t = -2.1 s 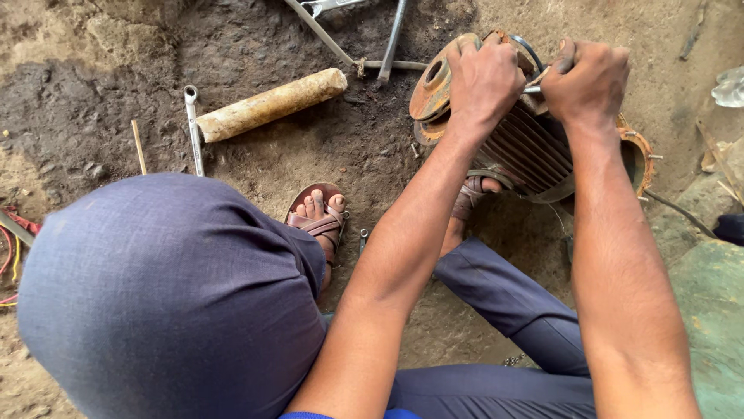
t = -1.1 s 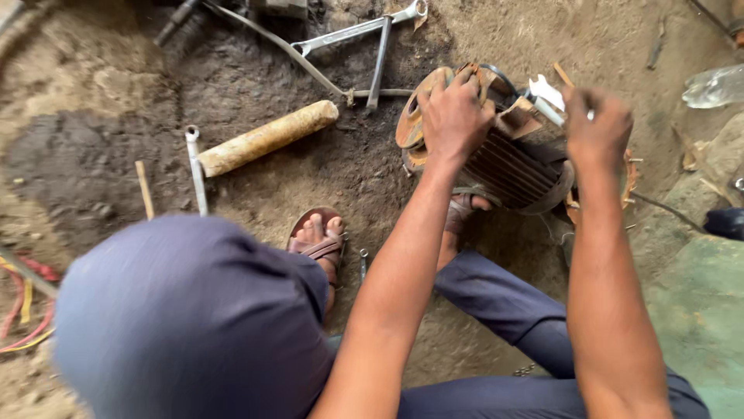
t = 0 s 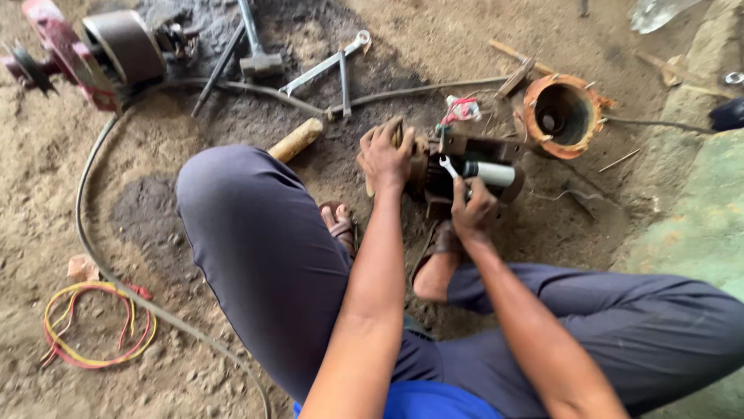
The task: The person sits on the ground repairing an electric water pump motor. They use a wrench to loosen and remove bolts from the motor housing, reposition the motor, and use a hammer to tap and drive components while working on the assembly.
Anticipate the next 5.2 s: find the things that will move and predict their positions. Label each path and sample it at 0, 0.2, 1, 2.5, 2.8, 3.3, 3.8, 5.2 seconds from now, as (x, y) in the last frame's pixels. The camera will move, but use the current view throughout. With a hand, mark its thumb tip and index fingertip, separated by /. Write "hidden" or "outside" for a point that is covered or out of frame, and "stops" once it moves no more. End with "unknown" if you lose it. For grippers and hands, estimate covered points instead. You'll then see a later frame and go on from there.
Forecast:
electric pump motor with rusty impeller and white capacitor: (451, 170) (455, 166) (458, 171) (458, 164) (459, 157) (463, 155) (448, 153) (455, 160)
short steel open-ended wrench: (456, 177) (440, 203) (429, 207) (433, 177) (437, 159) (444, 129) (456, 175) (420, 226)
left hand: (414, 128)/(400, 114) (415, 122)/(400, 112) (416, 125)/(402, 115) (419, 115)/(397, 104) (418, 108)/(413, 110) (421, 105)/(417, 111) (417, 106)/(413, 109) (408, 110)/(407, 115)
right hand: (458, 175)/(462, 184) (441, 206)/(448, 212) (428, 207)/(439, 214) (425, 158)/(429, 166) (438, 136)/(437, 162) (434, 112)/(434, 130) (462, 96)/(464, 105) (414, 226)/(410, 229)

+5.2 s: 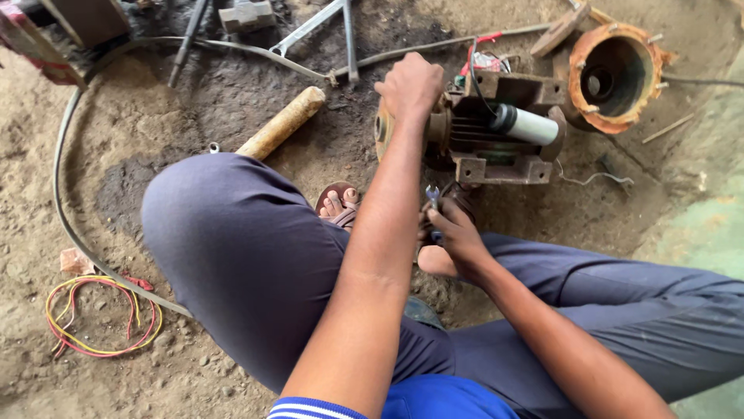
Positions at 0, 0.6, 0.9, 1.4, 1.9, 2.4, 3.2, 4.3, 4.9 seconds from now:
electric pump motor with rusty impeller and white capacitor: (477, 128) (472, 130) (474, 128) (475, 117) (473, 103) (477, 109) (478, 106) (482, 102) (486, 94)
short steel open-ended wrench: (435, 209) (434, 179) (438, 172) (443, 159) (448, 145) (448, 159) (453, 148) (455, 157) (463, 165)
left hand: (426, 71)/(424, 76) (424, 70)/(422, 76) (425, 66)/(421, 69) (414, 141)/(413, 127) (421, 149)/(430, 137) (440, 158)/(441, 134) (453, 154)/(445, 121) (464, 165)/(454, 141) (463, 154)/(463, 141)
right hand: (429, 210)/(424, 212) (429, 175)/(430, 180) (434, 173)/(434, 179) (437, 160)/(436, 158) (444, 137)/(456, 141) (440, 155)/(446, 164) (446, 151)/(454, 164) (453, 172)/(454, 165) (468, 180)/(456, 156)

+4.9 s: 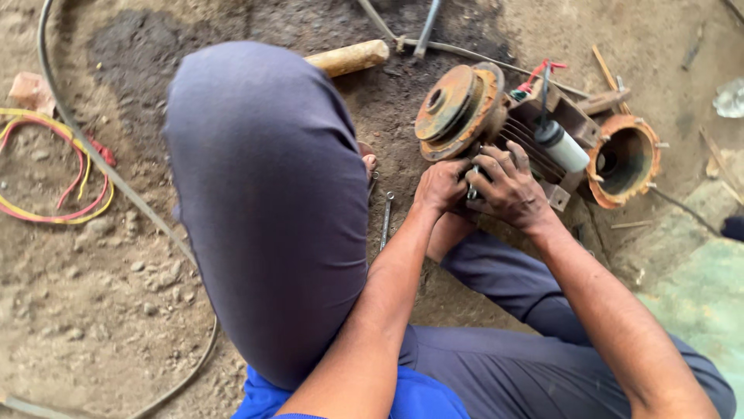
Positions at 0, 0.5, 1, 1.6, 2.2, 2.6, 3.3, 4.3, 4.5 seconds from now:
electric pump motor with rusty impeller and white capacitor: (511, 130) (512, 127) (506, 132) (505, 129) (508, 128) (507, 127) (492, 137) (510, 133) (510, 131)
short steel open-ended wrench: (474, 180) (472, 186) (470, 191) (478, 183) (490, 165) (505, 147) (487, 153) (464, 171) (470, 169)
left hand: (472, 173)/(476, 162) (459, 182)/(470, 160) (463, 190)/(464, 171) (471, 184)/(471, 169) (481, 183)/(474, 157) (482, 180)/(478, 158) (474, 171)/(462, 164) (466, 150)/(466, 151) (474, 143)/(473, 140)
right hand: (472, 196)/(473, 169) (468, 196)/(473, 188) (462, 199)/(481, 191) (461, 183)/(478, 180) (493, 153)/(493, 148) (510, 129)/(508, 135) (490, 164)/(492, 164) (456, 170)/(459, 175) (461, 164)/(462, 174)

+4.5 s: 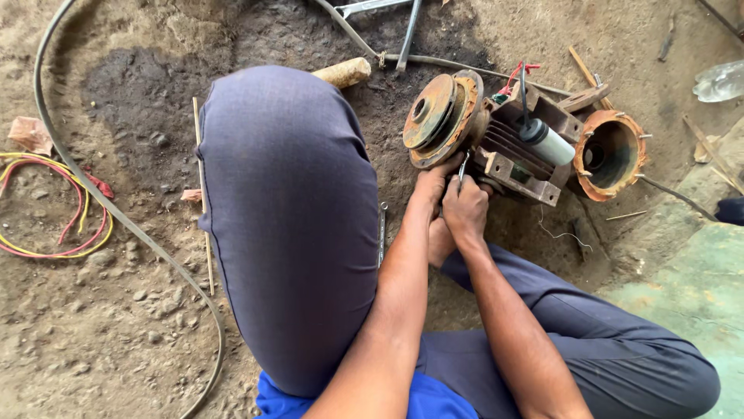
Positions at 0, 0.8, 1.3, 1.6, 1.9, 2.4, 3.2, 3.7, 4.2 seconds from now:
electric pump motor with rusty impeller and white capacitor: (498, 134) (500, 131) (498, 127) (503, 123) (502, 116) (505, 116) (504, 121) (510, 115) (510, 120)
short steel open-ended wrench: (462, 173) (474, 170) (477, 174) (483, 171) (494, 145) (507, 140) (510, 100) (511, 87) (508, 87)
left hand: (463, 149)/(462, 145) (469, 141)/(470, 146) (475, 138)/(474, 148) (474, 129)/(478, 142) (484, 120)/(481, 143) (485, 119)/(486, 133) (462, 138)/(471, 147) (478, 68)/(439, 61) (464, 85)/(450, 65)
right hand: (452, 169)/(454, 179) (472, 159)/(457, 172) (464, 186)/(474, 167) (469, 167)/(478, 146) (480, 133)/(508, 122) (502, 113)/(518, 113) (509, 89)/(523, 96) (512, 68)/(528, 76) (513, 68)/(537, 69)

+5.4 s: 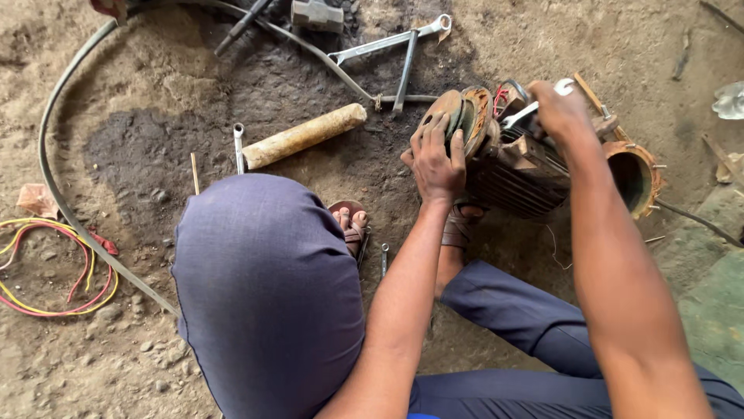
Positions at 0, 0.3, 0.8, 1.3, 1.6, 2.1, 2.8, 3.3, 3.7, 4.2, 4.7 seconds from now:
electric pump motor with rusty impeller and white capacitor: (514, 157) (509, 154) (507, 150) (505, 153) (505, 152) (505, 152) (514, 155) (514, 155) (497, 152) (480, 147) (465, 149)
short steel open-ended wrench: (535, 106) (528, 148) (528, 143) (523, 135) (517, 131) (510, 124) (536, 156) (503, 208) (499, 335) (483, 263) (443, 242)
left hand: (459, 131)/(445, 113) (462, 131)/(447, 113) (467, 130)/(451, 111) (469, 133)/(452, 113) (467, 132)/(450, 113) (462, 131)/(445, 113) (459, 138)/(444, 121) (453, 133)/(437, 117) (439, 120)/(422, 104) (418, 116)/(406, 102) (393, 125)/(381, 119)
right hand: (529, 89)/(527, 108) (533, 132)/(524, 142) (539, 129)/(538, 139) (537, 110)/(549, 109) (532, 95)/(542, 99) (518, 82)/(525, 92) (552, 144)/(550, 148) (510, 226)/(491, 218) (506, 350)/(504, 335) (505, 277)/(498, 265) (460, 249)/(459, 235)

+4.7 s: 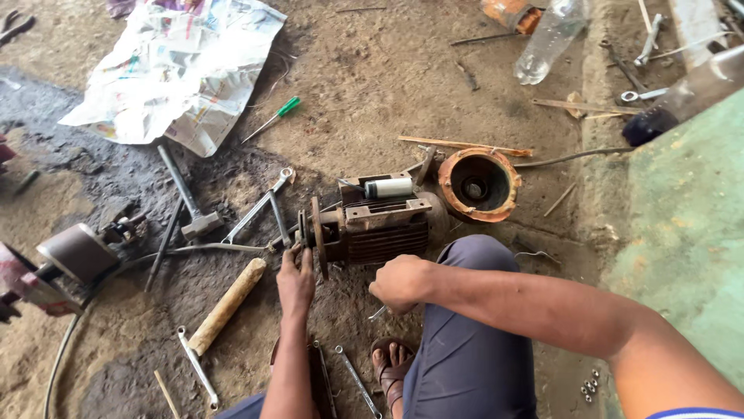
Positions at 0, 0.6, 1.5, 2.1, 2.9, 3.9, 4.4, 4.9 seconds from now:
electric pump motor with rusty impeller and white capacitor: (372, 227) (364, 225) (381, 258) (384, 264) (374, 249) (387, 227) (397, 208) (404, 210)
left hand: (304, 249)/(298, 250) (322, 183)/(317, 181) (336, 220)/(335, 232) (335, 270)/(329, 267) (320, 273)/(317, 269) (366, 235)/(357, 234) (467, 195)/(458, 183) unknown
right hand: (395, 307)/(393, 296) (387, 227)/(409, 202) (433, 242)/(441, 245) (441, 248)/(441, 244) (412, 217)/(411, 218) (416, 195)/(426, 190) (398, 175)/(405, 156) (372, 194)/(373, 184)

